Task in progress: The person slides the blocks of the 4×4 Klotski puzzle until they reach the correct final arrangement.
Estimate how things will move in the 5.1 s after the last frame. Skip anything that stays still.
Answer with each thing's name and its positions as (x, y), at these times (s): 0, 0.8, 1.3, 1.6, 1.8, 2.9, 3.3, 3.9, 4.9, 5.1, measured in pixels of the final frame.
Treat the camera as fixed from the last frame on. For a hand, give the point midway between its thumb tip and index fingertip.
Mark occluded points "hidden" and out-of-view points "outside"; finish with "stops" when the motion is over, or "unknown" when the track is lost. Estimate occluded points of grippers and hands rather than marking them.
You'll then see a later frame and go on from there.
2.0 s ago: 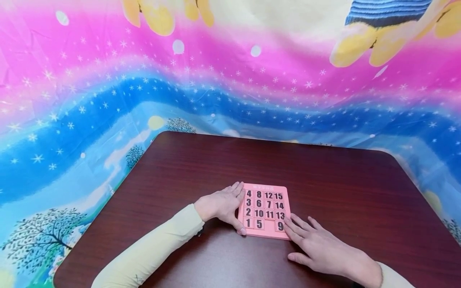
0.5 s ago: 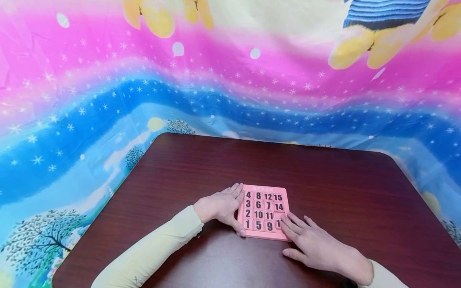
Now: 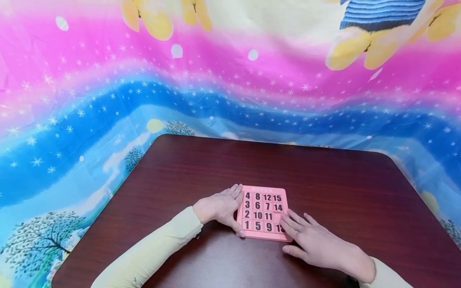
pink number 14 tile: (278, 207) (279, 208) (280, 217) (280, 218) (280, 218) (280, 218) (280, 218) hidden hidden hidden
pink number 15 tile: (277, 198) (277, 198) (277, 198) (277, 198) (278, 199) (278, 208) hidden hidden hidden hidden
right hand: (283, 236) (280, 219) (282, 229) (281, 224) (280, 213) (281, 219) (273, 212) (271, 210) (262, 207) (259, 207)

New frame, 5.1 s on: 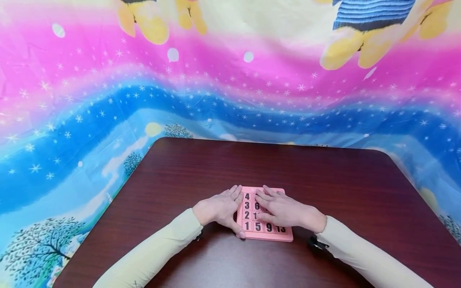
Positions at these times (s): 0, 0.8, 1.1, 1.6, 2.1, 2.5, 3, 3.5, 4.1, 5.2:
pink number 4 tile: (247, 197) (247, 197) (247, 197) (247, 196) (250, 196) (256, 197) stops
pink number 3 tile: (247, 206) (247, 206) (247, 206) (247, 206) (247, 206) (247, 206) (246, 206) (247, 205) (246, 197) (246, 196)
right hand: (258, 208) (269, 210) (262, 210) (250, 209) (252, 210) (260, 211) (252, 218) (249, 219) (248, 210) (253, 236)

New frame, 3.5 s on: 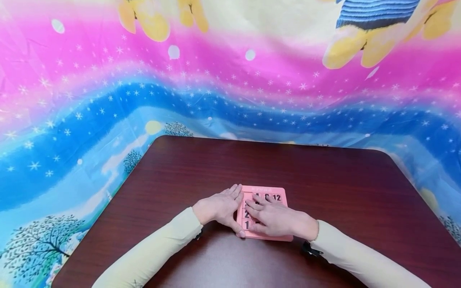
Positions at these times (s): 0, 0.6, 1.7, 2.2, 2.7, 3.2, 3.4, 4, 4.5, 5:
pink number 2 tile: (247, 214) (247, 214) (247, 214) (247, 212) (247, 208) stops
pink number 1 tile: (247, 225) (247, 225) (247, 225) (247, 225) (247, 225) (247, 225) (247, 225) (247, 215) stops
right hand: (249, 218) (249, 209) (253, 236) (253, 231) unknown

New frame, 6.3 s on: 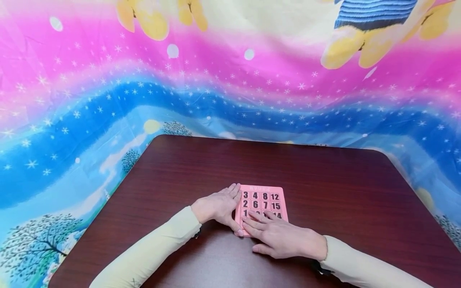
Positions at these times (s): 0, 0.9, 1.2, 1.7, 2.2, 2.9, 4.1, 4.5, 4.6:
pink number 9 tile: hidden (267, 226) (265, 226) (256, 225) stops
pink number 13 tile: hidden hidden hidden hidden (277, 226) (272, 226) (267, 226) stops
pink number 14 tile: (277, 216) (277, 216) (277, 216) (277, 216) (277, 216) (277, 216) (278, 221) (278, 227) (279, 227)
right hand: (249, 237) (274, 240) (272, 241) (262, 239) (279, 234) (279, 241) (283, 236) (284, 241) (283, 234)

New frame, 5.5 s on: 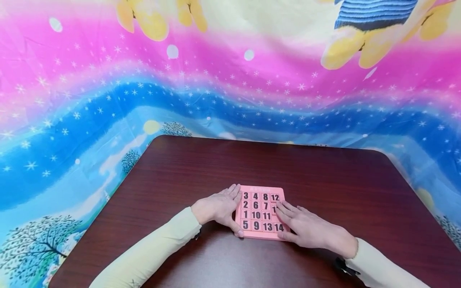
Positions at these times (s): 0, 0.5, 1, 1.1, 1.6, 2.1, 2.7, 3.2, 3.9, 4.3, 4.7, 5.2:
pink number 12 tile: (274, 198) (274, 198) (275, 198) (276, 198) (276, 207) hidden hidden (276, 207) stops
right hand: (278, 223) (280, 224) (279, 209) (279, 209) (279, 221) (272, 212) (269, 209) (276, 210) (258, 209) (265, 209) (266, 209) (249, 208)

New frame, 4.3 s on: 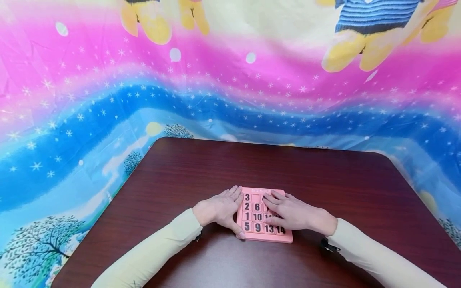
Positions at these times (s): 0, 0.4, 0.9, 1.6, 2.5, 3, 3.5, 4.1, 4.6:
pink number 3 tile: (247, 198) (247, 198) (247, 197) (257, 198) hidden hidden (257, 198) stops
pink number 1 tile: (247, 217) (247, 217) (247, 217) (247, 217) (247, 217) (247, 217) (247, 216) (247, 207) (247, 207)
right hand: (267, 211) (267, 210) (250, 210) (262, 212) (252, 215) (252, 213) (252, 235) (252, 221) (253, 240)

